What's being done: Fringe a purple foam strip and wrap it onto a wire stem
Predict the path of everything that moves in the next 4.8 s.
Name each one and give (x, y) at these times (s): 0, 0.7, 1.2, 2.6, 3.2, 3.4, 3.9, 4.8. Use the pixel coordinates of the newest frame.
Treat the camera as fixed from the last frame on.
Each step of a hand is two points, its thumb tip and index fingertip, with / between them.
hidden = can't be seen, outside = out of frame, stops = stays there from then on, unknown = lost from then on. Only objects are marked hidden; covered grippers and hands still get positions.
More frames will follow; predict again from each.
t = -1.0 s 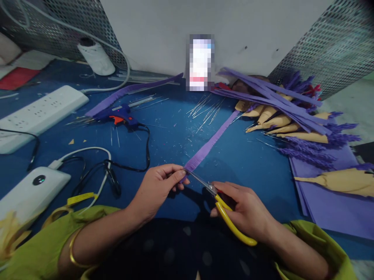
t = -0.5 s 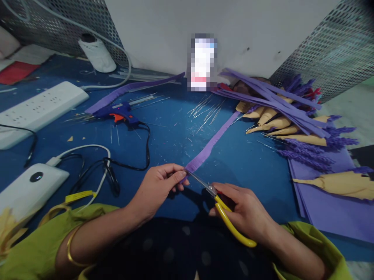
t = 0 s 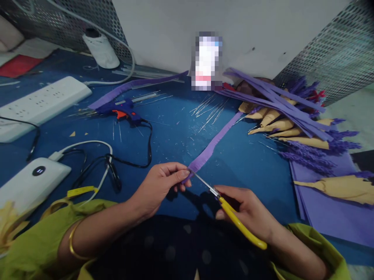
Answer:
right hand: (211, 213)/(216, 209) (211, 211)/(209, 187) (210, 212)/(208, 188) (210, 210)/(208, 194) (210, 210)/(209, 186) (210, 211)/(209, 187) (210, 210)/(209, 192) (210, 210)/(209, 193)

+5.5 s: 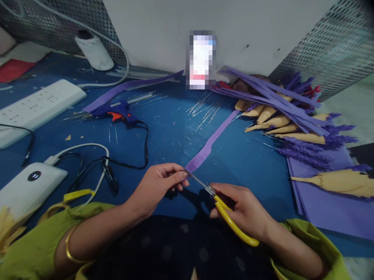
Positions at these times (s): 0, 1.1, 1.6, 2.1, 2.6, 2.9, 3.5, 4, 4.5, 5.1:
purple foam strip: (211, 141) (220, 132) stops
yellow-handled scissors: (220, 202) (223, 173) (223, 173) stops
left hand: (189, 173)/(188, 179) (200, 150)/(197, 151) (199, 149)/(196, 151) (199, 150)/(197, 153) stops
right hand: (207, 212)/(209, 200) (212, 179)/(221, 176) (211, 180)/(213, 173) (213, 181)/(213, 169) (212, 181)/(212, 164) (212, 181)/(212, 166) (212, 182)/(212, 167) (211, 182)/(210, 167) (213, 182)/(212, 174) (212, 182)/(213, 165)

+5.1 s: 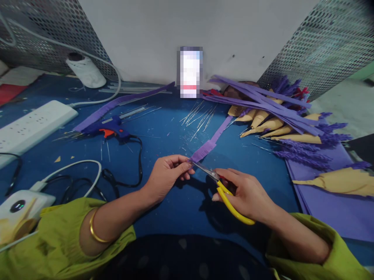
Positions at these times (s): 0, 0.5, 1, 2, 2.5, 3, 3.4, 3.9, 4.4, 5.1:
right hand: (210, 196)/(211, 176) (211, 196)/(211, 176) (212, 196)/(212, 177) (212, 197)/(212, 185) (212, 196)/(212, 177) (211, 197)/(212, 177) (212, 196)/(212, 177) (212, 196)/(212, 178) (211, 196)/(211, 179) (210, 196)/(211, 181)

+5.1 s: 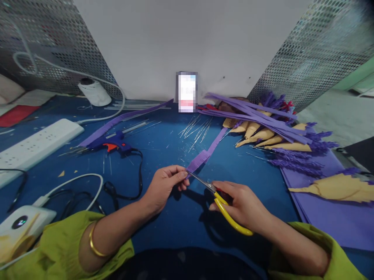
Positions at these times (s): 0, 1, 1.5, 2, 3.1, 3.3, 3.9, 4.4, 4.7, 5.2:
right hand: (208, 206)/(209, 191) (210, 205)/(209, 189) (209, 206)/(209, 186) (209, 207)/(209, 188) (210, 206)/(212, 198) (209, 207)/(214, 200) (209, 207)/(209, 188) stops

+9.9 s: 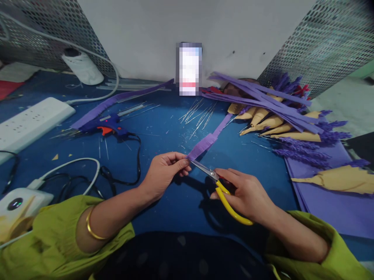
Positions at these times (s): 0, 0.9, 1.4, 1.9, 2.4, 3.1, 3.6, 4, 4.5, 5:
purple foam strip: (212, 138) (212, 138) (212, 138) (212, 139) (212, 138) (212, 137) (213, 138) (213, 138) (210, 141) (178, 140)
yellow-handled scissors: (221, 187) (221, 188) (223, 188) (222, 186) (221, 187) (222, 188) (222, 188) (221, 187) (223, 186) (248, 161)
left hand: (192, 160)/(191, 162) (192, 161)/(191, 164) (191, 160)/(191, 164) (192, 161)/(190, 163) (191, 161)/(189, 161) (192, 161)/(190, 162) (192, 162)/(191, 163) (192, 161)/(191, 163) (189, 158)/(184, 159) (186, 157)/(185, 151)
right hand: (212, 192)/(212, 175) (212, 192)/(211, 175) (211, 196)/(211, 180) (212, 193)/(212, 176) (211, 194)/(211, 174) (211, 194)/(211, 177) (211, 194)/(211, 176) (211, 194)/(211, 176) (212, 194)/(213, 174) (241, 163)/(256, 153)

